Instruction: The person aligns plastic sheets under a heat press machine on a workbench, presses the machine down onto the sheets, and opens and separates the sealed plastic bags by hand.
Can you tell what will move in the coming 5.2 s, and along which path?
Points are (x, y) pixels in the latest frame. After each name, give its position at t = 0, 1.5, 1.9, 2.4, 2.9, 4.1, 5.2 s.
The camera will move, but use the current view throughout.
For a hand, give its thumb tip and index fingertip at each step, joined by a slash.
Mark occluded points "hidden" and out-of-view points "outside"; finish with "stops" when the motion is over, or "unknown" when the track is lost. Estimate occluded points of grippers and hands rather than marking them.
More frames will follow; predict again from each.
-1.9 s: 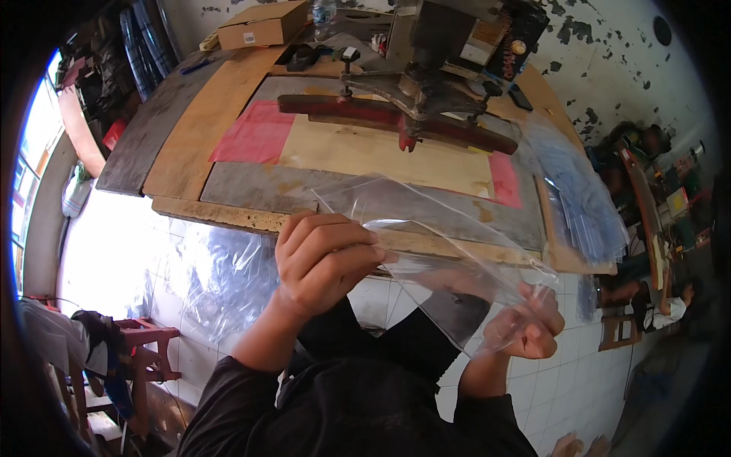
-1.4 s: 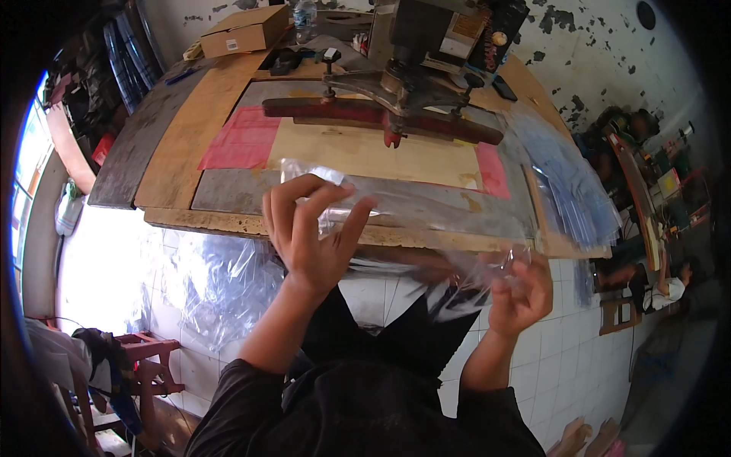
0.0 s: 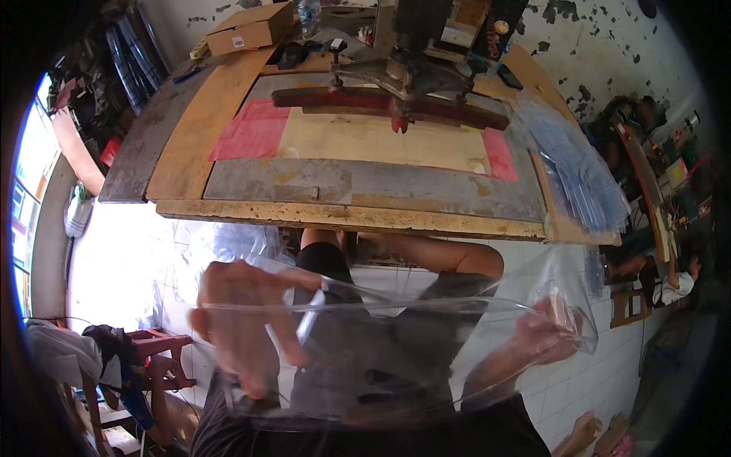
clear plastic bag: (394, 343) (366, 279) (354, 278) (368, 270) (354, 257) (353, 262) (387, 291)
left hand: (191, 320)/(239, 363) (286, 261)/(293, 292) (277, 254)/(287, 289) (266, 243)/(279, 270) (252, 205)/(271, 227) (250, 211)/(278, 250) (410, 267)/(414, 262)
right hand: (553, 301)/(564, 302) (452, 261)/(447, 257) (435, 279)/(427, 261) (458, 253)/(454, 244) (432, 270)/(450, 239) (434, 277)/(443, 246) (417, 274)/(418, 245)

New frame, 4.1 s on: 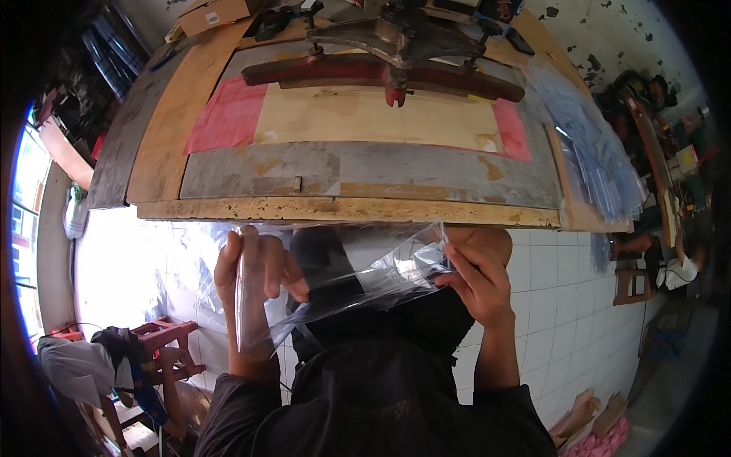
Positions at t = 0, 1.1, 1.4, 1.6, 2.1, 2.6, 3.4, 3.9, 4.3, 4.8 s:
clear plastic bag: (340, 276) (381, 309) (388, 315) (390, 315) (392, 317) (395, 315) (422, 277) (421, 285) (417, 279) (406, 242)
left hand: (216, 227)/(251, 272) (408, 280)/(414, 272) (404, 274)/(412, 265) (404, 276)/(410, 262) (410, 275)/(406, 237) (410, 276)/(405, 252) (352, 272)/(344, 247) (332, 251)/(321, 236) (328, 209)/(323, 179) (326, 170)/(325, 157)
right hand: (438, 280)/(448, 249) (417, 288)/(418, 256) (420, 280)/(425, 253) (421, 277)/(427, 250) (420, 273)/(426, 255) (427, 268)/(430, 258) (510, 256)/(510, 256) (534, 244)/(528, 245) (522, 211)/(516, 212) (495, 167)/(490, 172)

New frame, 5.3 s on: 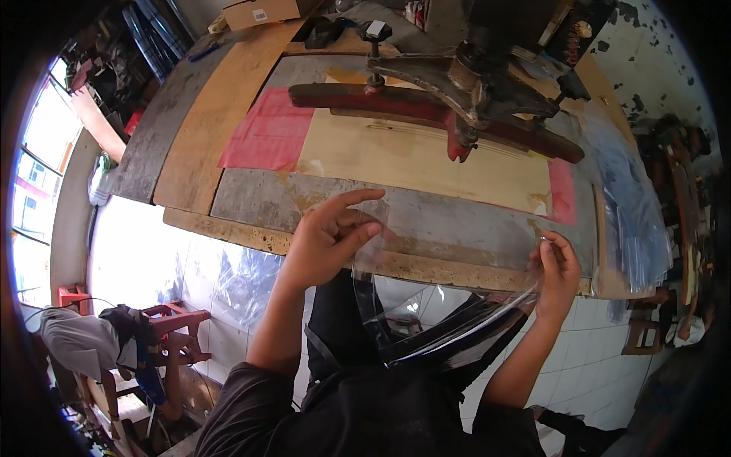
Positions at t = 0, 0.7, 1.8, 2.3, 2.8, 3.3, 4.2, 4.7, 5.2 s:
left hand: (374, 227)/(375, 193) (371, 225)/(377, 199) (364, 217)/(369, 196) (364, 215)/(368, 194) (362, 217)/(366, 197) (361, 217)/(363, 197) stops
right hand: (545, 241)/(542, 234) (542, 245)/(542, 232) (539, 255)/(540, 239) (537, 262)/(536, 250) (539, 263)/(540, 259) (543, 255)/(549, 255) (543, 269)/(546, 256) (552, 267)/(548, 251) (554, 267)/(550, 250)

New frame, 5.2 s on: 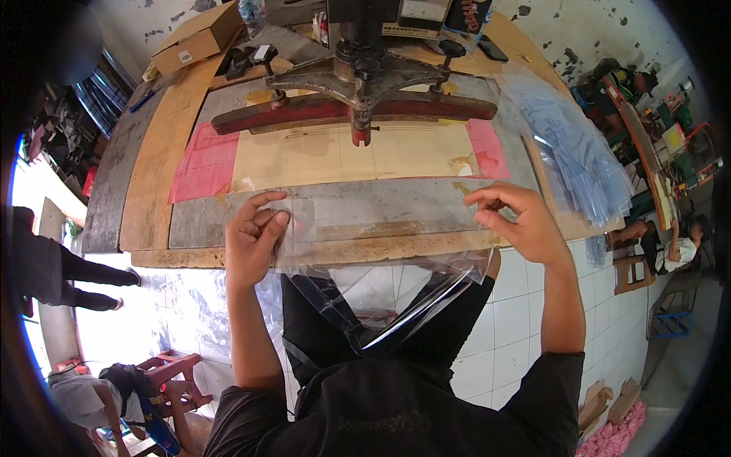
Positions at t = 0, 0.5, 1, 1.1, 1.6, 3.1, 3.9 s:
clear plastic bag: (379, 265) (382, 264) (383, 243) (379, 219) (381, 220) (391, 214) (386, 210)
left hand: (284, 214)/(282, 194) (287, 212)/(283, 193) (287, 162)/(284, 149) (288, 156)/(289, 145) (288, 164)/(292, 150) (312, 185)/(299, 146) (312, 183)/(296, 147)
right hand: (480, 216)/(471, 201) (484, 198)/(479, 186) (441, 143)/(439, 139) (436, 141)/(434, 138) (437, 150)/(429, 143) (438, 163)/(435, 145) (437, 161)/(435, 142)

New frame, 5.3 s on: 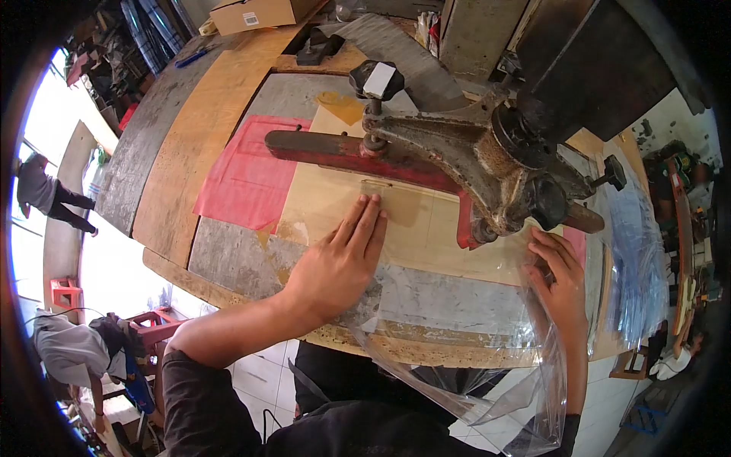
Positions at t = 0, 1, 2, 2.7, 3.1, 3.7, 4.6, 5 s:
left hand: (358, 256)/(378, 211) (364, 261)/(374, 217) (362, 266)/(372, 222) (361, 258)/(372, 219) (361, 254)/(373, 218) (362, 245)/(377, 217) (364, 246)/(374, 218) (350, 280)/(356, 251)
right hand: (528, 272)/(535, 247) (528, 271)/(534, 246) (527, 272)/(533, 247) (528, 273)/(534, 249) (527, 273)/(533, 249) (527, 272)/(535, 250) (530, 275)/(538, 253) (562, 291)/(555, 276)

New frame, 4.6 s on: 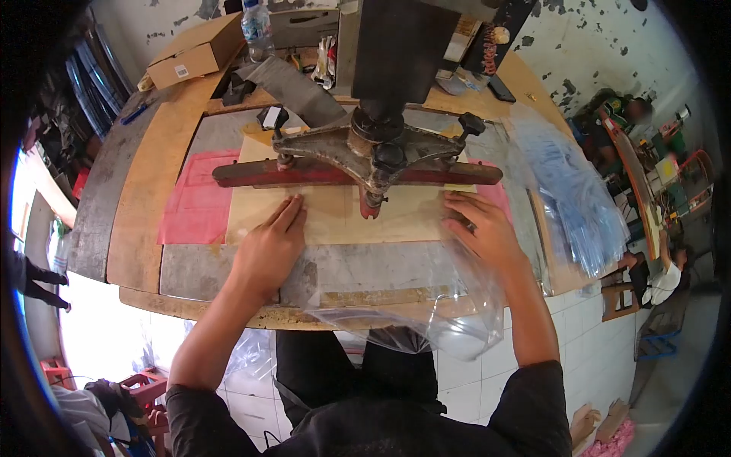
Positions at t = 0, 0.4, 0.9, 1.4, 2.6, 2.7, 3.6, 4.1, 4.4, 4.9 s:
clear plastic bag: (400, 274) (394, 272) (388, 276) (394, 263) stops
left hand: (295, 235)/(298, 211) (286, 259)/(286, 235) (277, 265)/(281, 251) outside outside outside outside outside outside (234, 264)/(226, 257)
right hand: (448, 226)/(450, 206) (481, 229)/(473, 222) (519, 248)/(504, 242) (520, 250)/(505, 249) (521, 249)/(506, 249) (521, 249)/(506, 249) (522, 248)/(505, 248) (519, 248)/(505, 249) (518, 248)/(503, 249) (520, 263)/(511, 264)

